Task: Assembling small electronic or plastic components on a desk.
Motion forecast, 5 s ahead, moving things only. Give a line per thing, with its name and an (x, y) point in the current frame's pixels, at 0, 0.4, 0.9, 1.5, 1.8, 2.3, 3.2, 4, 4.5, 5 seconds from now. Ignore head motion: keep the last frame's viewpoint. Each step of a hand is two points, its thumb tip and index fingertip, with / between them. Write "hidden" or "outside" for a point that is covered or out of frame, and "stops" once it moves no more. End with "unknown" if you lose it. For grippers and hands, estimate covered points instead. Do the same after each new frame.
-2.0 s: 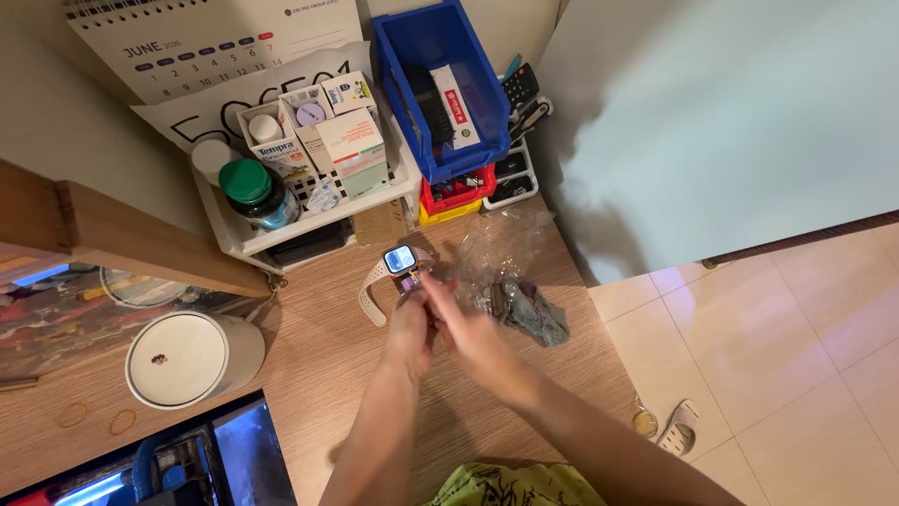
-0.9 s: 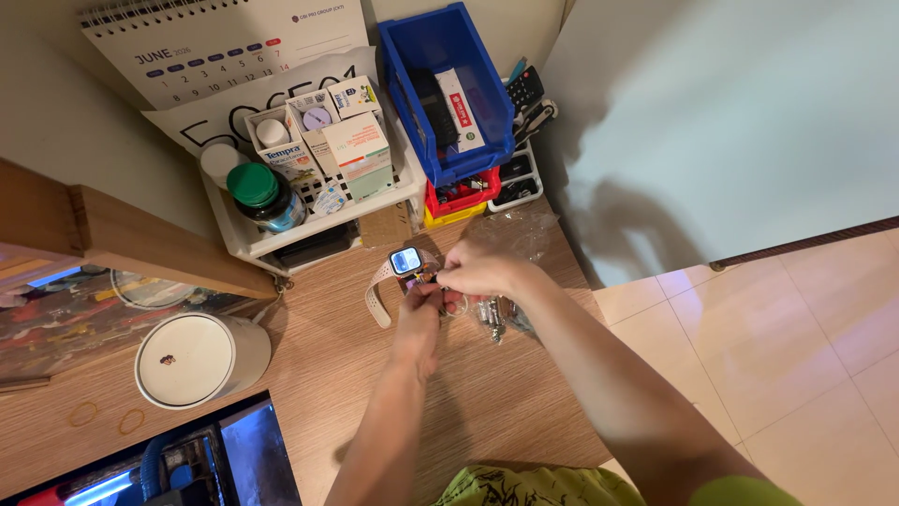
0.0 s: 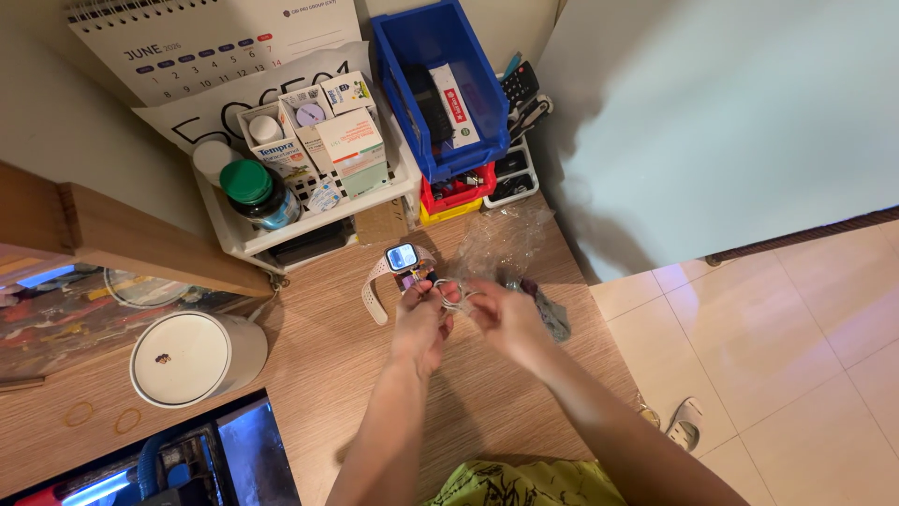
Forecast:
white charging cable: (451, 295) (455, 292) (452, 295) (448, 297) (445, 298) (454, 305) hidden (446, 296) (451, 299) (430, 291)
right hand: (471, 314)/(474, 273) (491, 282)/(486, 281) (482, 289)/(492, 297) (447, 358)/(451, 356) (445, 354)/(437, 342) (471, 301)/(487, 294) (462, 329)/(436, 291) (469, 312)/(460, 304) (462, 287)/(447, 259) (440, 289)/(434, 283)

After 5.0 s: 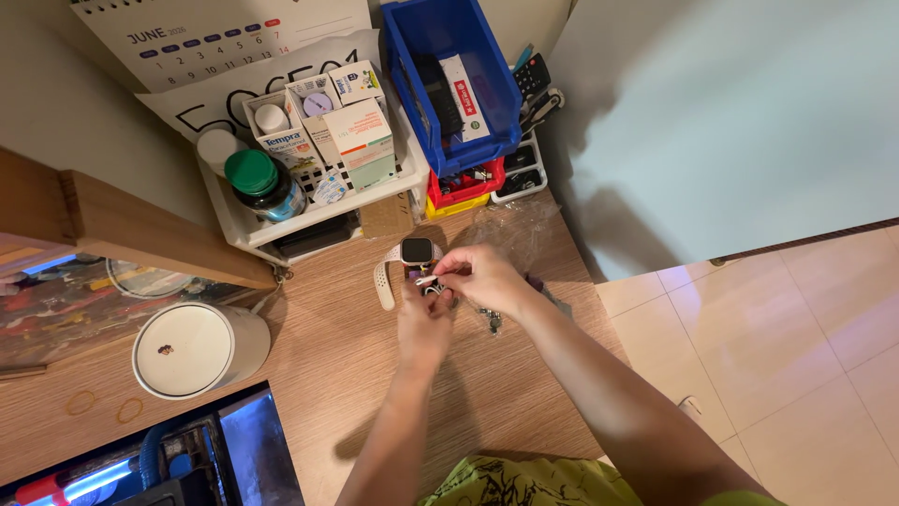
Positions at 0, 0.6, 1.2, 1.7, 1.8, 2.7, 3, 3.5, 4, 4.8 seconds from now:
left hand: (445, 294)/(424, 287) (431, 296)/(415, 275) (425, 316)/(419, 282) stops
right hand: (443, 284)/(437, 277) (441, 298)/(425, 288) (437, 284)/(425, 276) (554, 155)/(547, 145) (536, 171)/(527, 158) (537, 168)/(533, 162) (549, 154)/(546, 145) (547, 185)/(540, 177) (558, 160)/(557, 157) (580, 168)/(567, 165)

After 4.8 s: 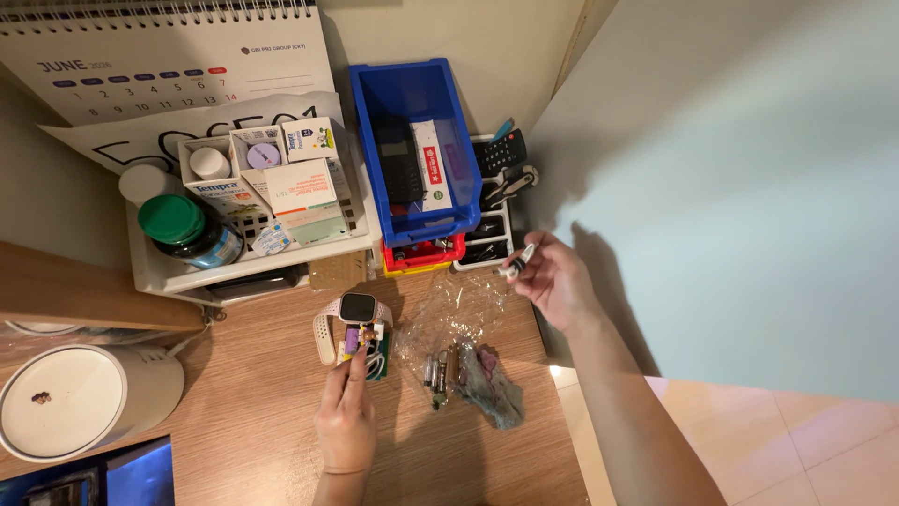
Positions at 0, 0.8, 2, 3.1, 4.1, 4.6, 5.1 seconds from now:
white charging cable: (375, 363) (372, 389) (394, 361) (395, 353) (394, 366) (390, 376) (390, 380)
small bundled white cable with black tie: (518, 261) (395, 357) (505, 255) (479, 259) stops
black velcro cable tie: hidden hidden hidden hidden (459, 311) (393, 348) (409, 337)
left hand: (358, 380)/(360, 349) (360, 375)/(353, 365) (371, 351)/(381, 350) (379, 341)/(384, 339) (371, 349)/(385, 358) (385, 356)/(382, 353) (382, 358)/(380, 359)
right hand: (545, 246)/(531, 242) (378, 376)/(382, 358) (495, 256)/(500, 242) (506, 218)/(505, 225) (474, 296)/(459, 308) (390, 352)/(392, 359) (440, 294)/(432, 301)

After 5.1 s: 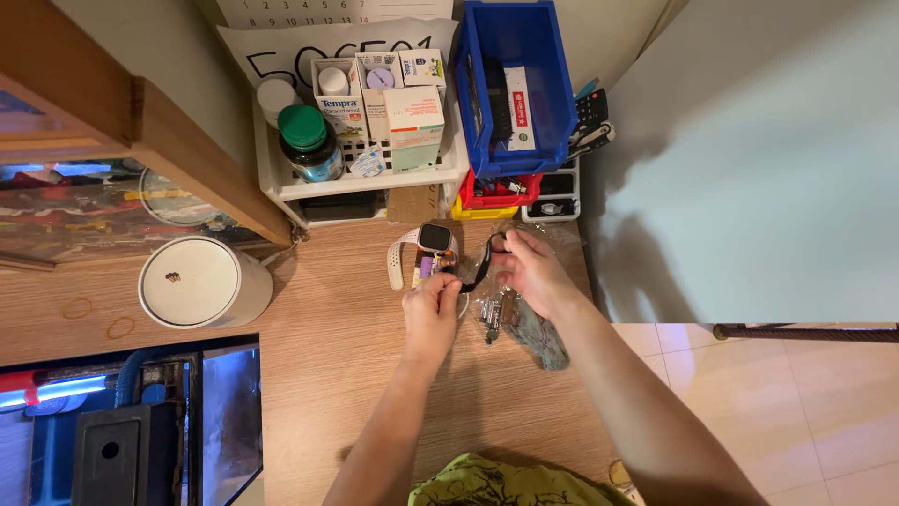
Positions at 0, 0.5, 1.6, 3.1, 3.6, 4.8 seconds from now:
white charging cable: (462, 302) (463, 303) (465, 300) (454, 282) (465, 279) (417, 325)
black velcro cable tie: (482, 267) (491, 266) (478, 279) (466, 284) (497, 258) hidden
left hand: (457, 281)/(455, 283) (456, 283)/(455, 285) (457, 279)/(456, 280) (438, 266)/(443, 261) (447, 274)/(451, 258) (517, 296)/(524, 288)
right hand: (514, 232)/(505, 238) (533, 230)/(530, 244) (559, 184)/(560, 176) (466, 297)/(463, 293) (504, 263)/(497, 264) (545, 372)/(540, 364)

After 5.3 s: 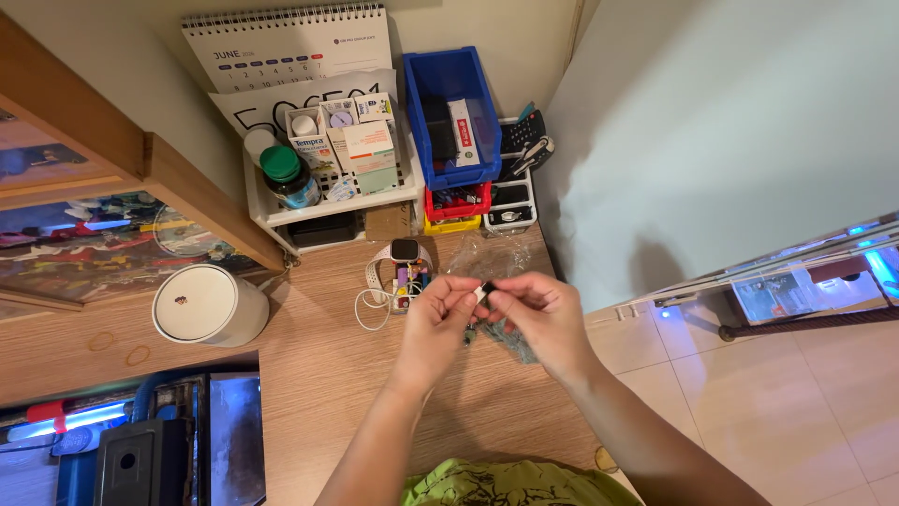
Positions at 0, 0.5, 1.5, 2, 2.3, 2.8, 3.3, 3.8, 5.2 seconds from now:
white charging cable: (382, 304) (379, 301) (380, 298) (448, 273) (441, 288) (415, 282) (422, 289) (416, 292) (422, 287)
black velcro cable tie: (487, 290) (490, 289) (496, 309) (473, 275) (465, 306) (472, 327) (481, 350) (486, 338) hidden
left hand: (475, 297)/(482, 287) (474, 297)/(475, 263) (478, 283)/(474, 276) (420, 305)/(418, 288) (390, 278)/(355, 259) (402, 281)/(414, 286) (421, 292)/(417, 292) (411, 301)/(410, 285) (416, 281)/(419, 267)
right hand: (496, 299)/(491, 291) (496, 302)/(492, 295) (485, 277)/(480, 287) (548, 206)/(530, 220) (520, 235)/(508, 249) (430, 302)/(431, 293) (449, 300)/(442, 300) (465, 298)/(443, 275) (451, 321)/(443, 317)

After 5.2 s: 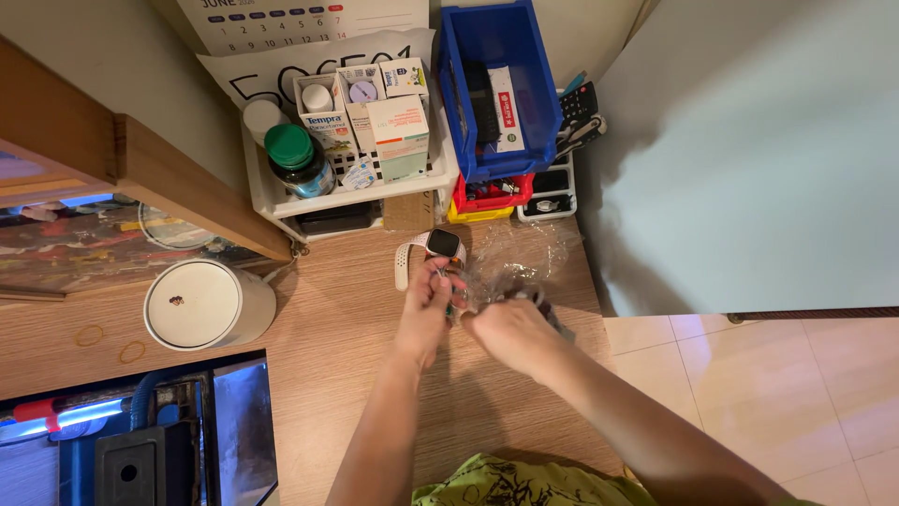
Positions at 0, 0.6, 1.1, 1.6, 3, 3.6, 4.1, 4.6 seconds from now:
black velcro cable tie: hidden hidden hidden (473, 290) (470, 284) (472, 281) (451, 296) hidden
left hand: (445, 279)/(448, 262) (430, 277)/(438, 258) (448, 282)/(448, 261) (427, 269)/(446, 261) (427, 269)/(436, 260) (421, 265)/(439, 255) (418, 268)/(436, 252) (440, 288)/(441, 279)
right hand: (485, 324)/(475, 318) (471, 287)/(471, 289) (469, 323)/(468, 330) (452, 312)/(444, 284) (467, 292)/(464, 280) (466, 285)/(465, 276) (464, 296)/(444, 288) (459, 291)/(447, 284)

